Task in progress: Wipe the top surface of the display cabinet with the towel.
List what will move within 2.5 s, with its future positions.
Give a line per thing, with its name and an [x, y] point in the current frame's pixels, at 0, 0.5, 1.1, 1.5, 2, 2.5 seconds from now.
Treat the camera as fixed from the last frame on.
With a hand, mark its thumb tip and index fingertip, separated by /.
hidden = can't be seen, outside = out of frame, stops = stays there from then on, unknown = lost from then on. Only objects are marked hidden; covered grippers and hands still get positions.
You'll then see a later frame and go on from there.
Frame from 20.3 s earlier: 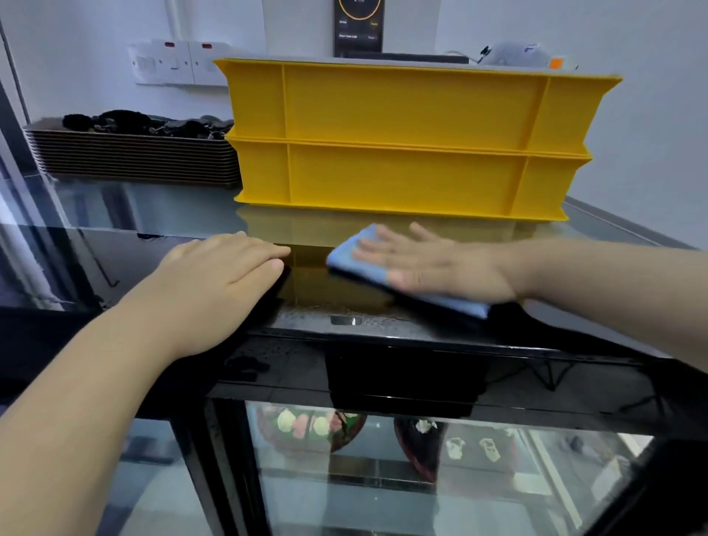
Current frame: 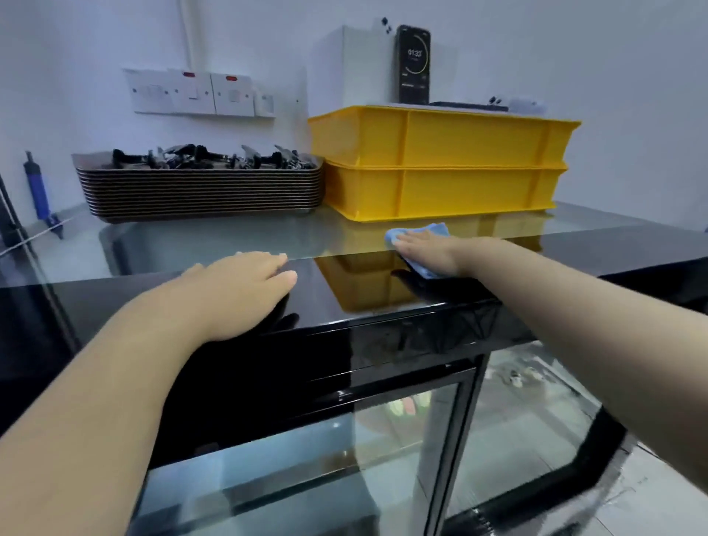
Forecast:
light blue folded towel: [418, 248] [432, 248] [485, 262] [509, 250] [578, 247] [655, 240]
left hand: [288, 263]/[282, 276] [356, 269]/[347, 270] [459, 253]/[439, 236] [498, 251]/[474, 237] [552, 249]/[527, 236] [601, 248]/[583, 239]
right hand: [394, 251]/[395, 254] [426, 261]/[413, 259] [487, 271]/[453, 252] [507, 256]/[481, 241] [579, 253]/[549, 237] [631, 248]/[600, 245]

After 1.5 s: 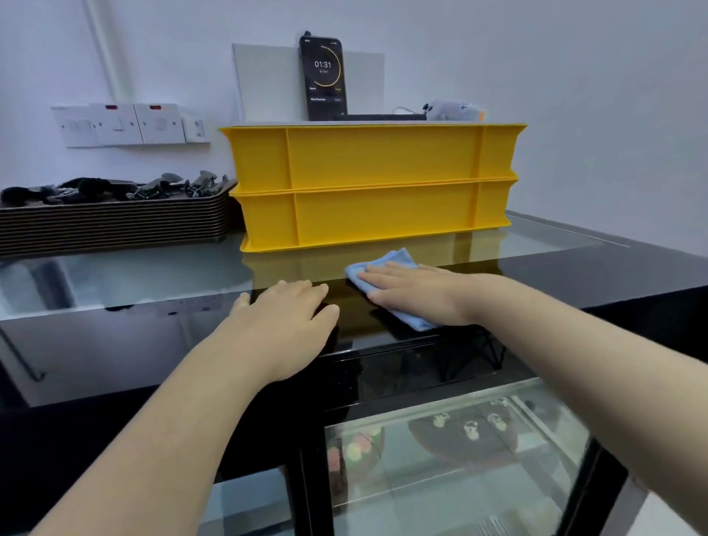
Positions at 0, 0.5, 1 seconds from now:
light blue folded towel: [393, 287] [492, 280] [601, 269]
left hand: [335, 297]/[331, 275] [424, 289]/[414, 270] [498, 286]/[491, 272]
right hand: [383, 296]/[364, 275] [490, 288]/[461, 267] [567, 279]/[540, 273]

